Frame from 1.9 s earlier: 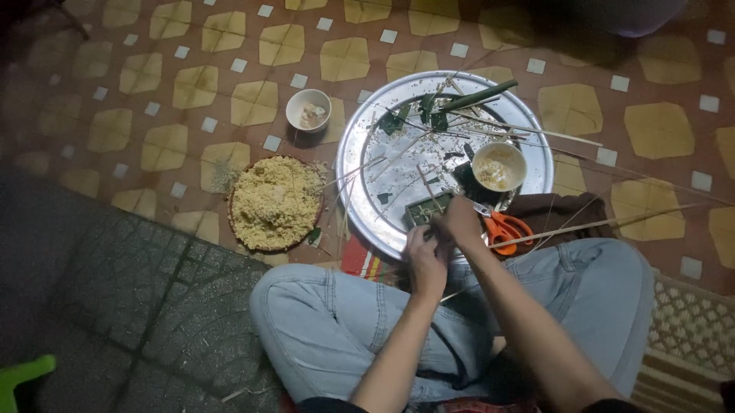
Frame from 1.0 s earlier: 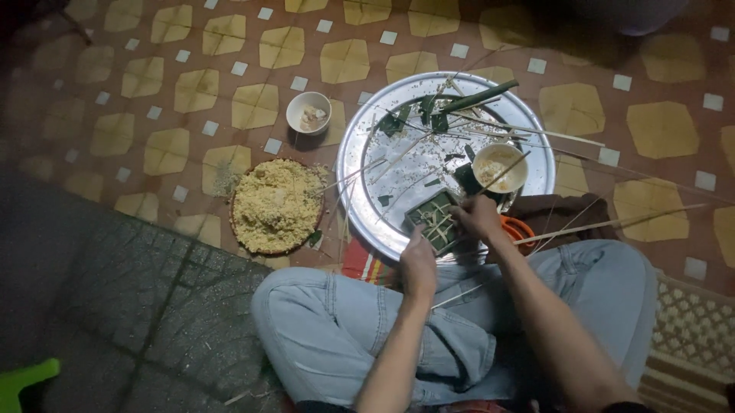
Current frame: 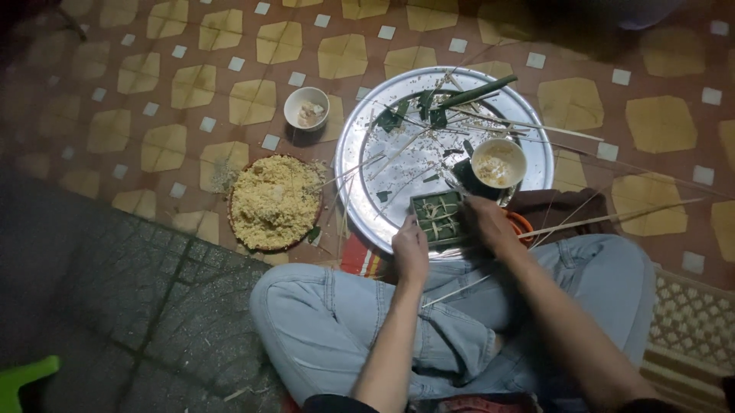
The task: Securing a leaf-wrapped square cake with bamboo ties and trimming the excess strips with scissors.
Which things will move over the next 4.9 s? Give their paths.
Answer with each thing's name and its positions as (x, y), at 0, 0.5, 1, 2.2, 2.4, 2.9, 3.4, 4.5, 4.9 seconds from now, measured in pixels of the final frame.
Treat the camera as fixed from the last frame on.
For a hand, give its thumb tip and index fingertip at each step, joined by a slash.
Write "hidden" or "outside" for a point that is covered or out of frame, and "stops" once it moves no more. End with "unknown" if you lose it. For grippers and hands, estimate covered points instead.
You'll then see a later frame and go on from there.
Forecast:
left hand: (422, 227)/(424, 220) (432, 226)/(434, 230) (443, 232)/(444, 230) (451, 247)/(447, 254) (449, 236)/(448, 243) (459, 213)/(410, 211) (438, 250)/(427, 192) (462, 241)/(408, 190) (430, 243)/(436, 181)
right hand: (464, 216)/(458, 213) (466, 206)/(460, 204) (445, 211)/(453, 207) (446, 215)/(448, 212) (446, 216)/(446, 217) (436, 210)/(433, 214) (440, 218)/(437, 225) (435, 227)/(436, 223) (441, 223)/(439, 223)

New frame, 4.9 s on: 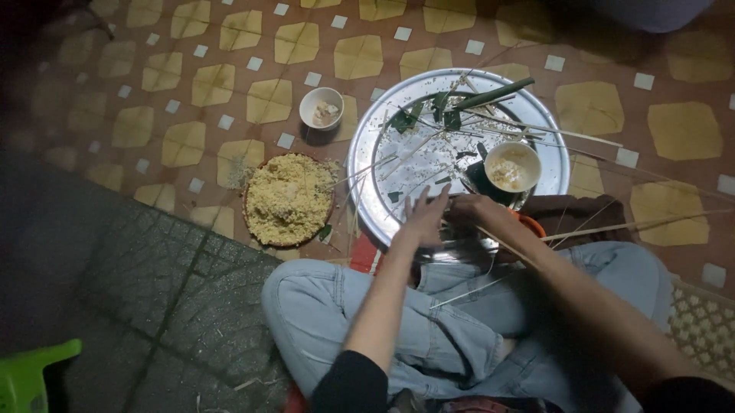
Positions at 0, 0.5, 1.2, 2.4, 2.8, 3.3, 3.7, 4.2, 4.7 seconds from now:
thin bamboo tie strip: (498, 242) (514, 266) (508, 274) (509, 267) (515, 276) (514, 270) (514, 266) (503, 247) (516, 265)
left hand: (438, 245)/(446, 183) (464, 244)/(426, 197) (452, 247)/(424, 203) (465, 250)/(419, 203) (415, 228)/(408, 184) (431, 246)/(432, 187) (477, 248)/(426, 193) (469, 233)/(433, 190) (420, 209)/(406, 185)
right hand: (449, 225)/(447, 225) (456, 222)/(456, 223) (444, 229)/(449, 225) (448, 220)/(444, 215) (453, 238)/(449, 230) (461, 223)/(461, 221) (452, 222)/(452, 221) (450, 216)/(451, 216) (459, 215)/(457, 214)

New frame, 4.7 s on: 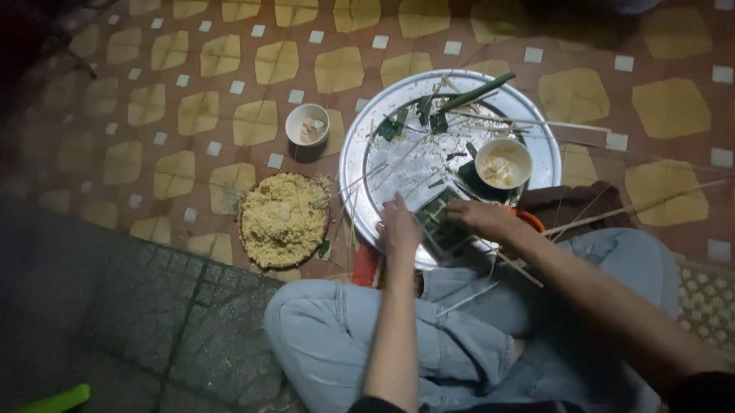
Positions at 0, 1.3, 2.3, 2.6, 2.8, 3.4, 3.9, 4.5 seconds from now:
square leaf-wrapped cake: (444, 224) (438, 220) (440, 214) (433, 217) (437, 226) (440, 227) (437, 222) (429, 219)
thin bamboo tie strip: (516, 266) (509, 278) (485, 262) (468, 263) (475, 272) (494, 260) (482, 254) (492, 265)
left hand: (414, 219)/(397, 195) (408, 217)/(383, 191) (468, 247)/(420, 209) (451, 233)/(417, 202) (438, 255)/(429, 206) (425, 250)/(427, 203) (464, 245)/(419, 199) (441, 225)/(431, 205)
right hand: (453, 221)/(451, 220) (450, 223)/(451, 225) (445, 222)/(445, 220) (437, 227)/(436, 227) (439, 232)/(439, 233) (448, 232)/(445, 233) (447, 226)/(441, 227) (440, 230)/(437, 229)

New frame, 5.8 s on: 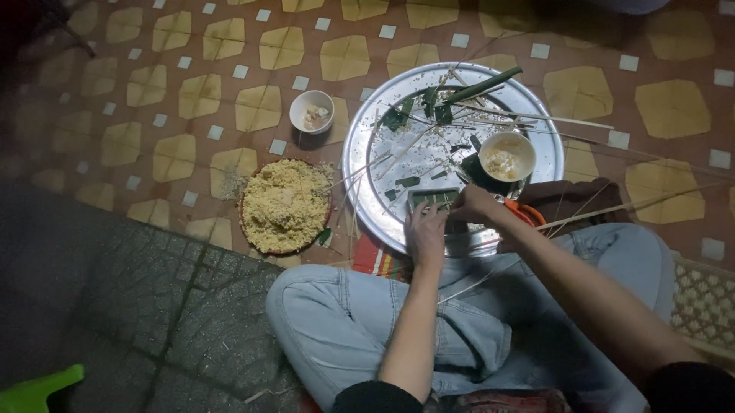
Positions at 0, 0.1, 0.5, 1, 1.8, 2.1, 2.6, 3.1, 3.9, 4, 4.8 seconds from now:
square leaf-wrapped cake: (436, 212) (437, 213) (434, 212) (449, 221) (452, 216) (443, 217) (447, 213) (444, 211) (445, 212) (448, 222) (447, 218)
thin bamboo tie strip: (501, 211) (506, 213) (525, 235) (530, 206) (537, 204) (534, 202) (536, 201) (528, 208) (523, 202) (526, 203) (530, 201)
left hand: (449, 214)/(448, 214) (449, 216)/(448, 214) (469, 237)/(414, 193) (428, 237)/(402, 193) (487, 245)/(427, 206) (437, 248)/(420, 186) (450, 243)/(425, 192) (468, 243)/(430, 193) (465, 243)/(425, 196) (443, 257)/(435, 194) (448, 229)/(446, 215)
right hand: (447, 213)/(450, 213) (446, 214)/(447, 214) (442, 223)/(452, 224) (454, 216)/(467, 219) (454, 212)/(470, 214) (454, 214)/(471, 216) (455, 219)/(467, 221) (449, 217)/(460, 220) (447, 216)/(455, 218) (447, 215)/(464, 221) (449, 211)/(465, 217)

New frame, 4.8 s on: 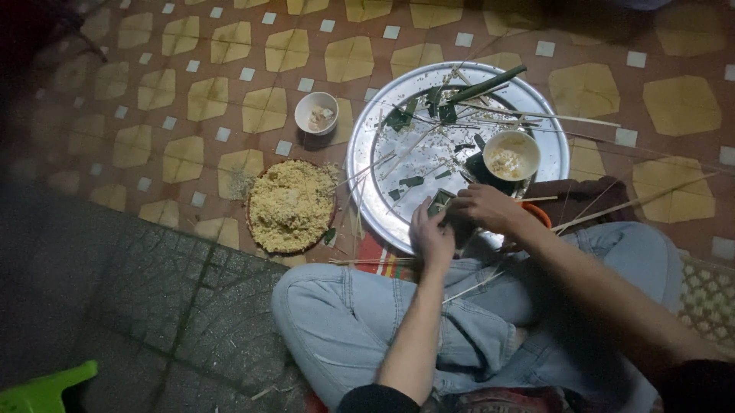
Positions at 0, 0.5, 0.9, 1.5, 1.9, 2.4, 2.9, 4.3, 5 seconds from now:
thin bamboo tie strip: (532, 200) (495, 233) (469, 256) hidden hidden hidden hidden (499, 185) (580, 240)
left hand: (450, 228)/(448, 214) (446, 215)/(445, 209) (446, 206)/(443, 208) (446, 212)/(445, 214) (465, 232)/(440, 206) (451, 225)/(447, 220) (450, 219)/(452, 212) (445, 223)/(449, 219) (448, 215)/(453, 212)
right hand: (450, 210)/(467, 216) (449, 217)/(453, 220) (450, 218)/(452, 219) (451, 220)/(450, 220) (459, 214)/(461, 215) (465, 218)/(469, 214) (447, 220)/(452, 225) (458, 219)/(457, 219) (458, 209)/(468, 217)

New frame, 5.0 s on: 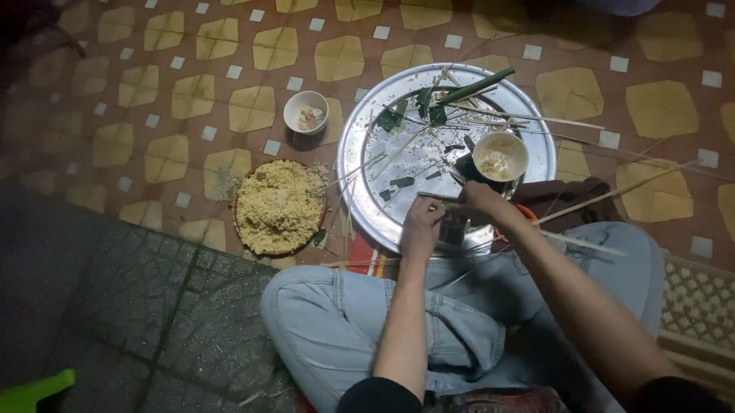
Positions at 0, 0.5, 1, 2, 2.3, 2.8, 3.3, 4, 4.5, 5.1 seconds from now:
thin bamboo tie strip: (568, 240) (504, 185) (490, 186) (483, 175) (549, 209) (547, 210) hidden hidden (522, 208) (512, 215)
left hand: (441, 215)/(445, 213) (444, 215)/(451, 212) (447, 217)/(450, 212) (443, 215)/(448, 210) (448, 215)/(450, 214) (451, 217)/(451, 214) (453, 215)/(453, 213) (451, 212)/(453, 213) (451, 218)/(451, 214) (428, 215)/(426, 221)
right hand: (449, 209)/(460, 217) (456, 215)/(463, 219) (458, 217)/(456, 218) (452, 212)/(460, 216) (471, 218)/(472, 217) (458, 217)/(470, 223) (463, 218)/(474, 222) (459, 214)/(464, 220) (465, 223)/(464, 224) (458, 230)/(462, 237)

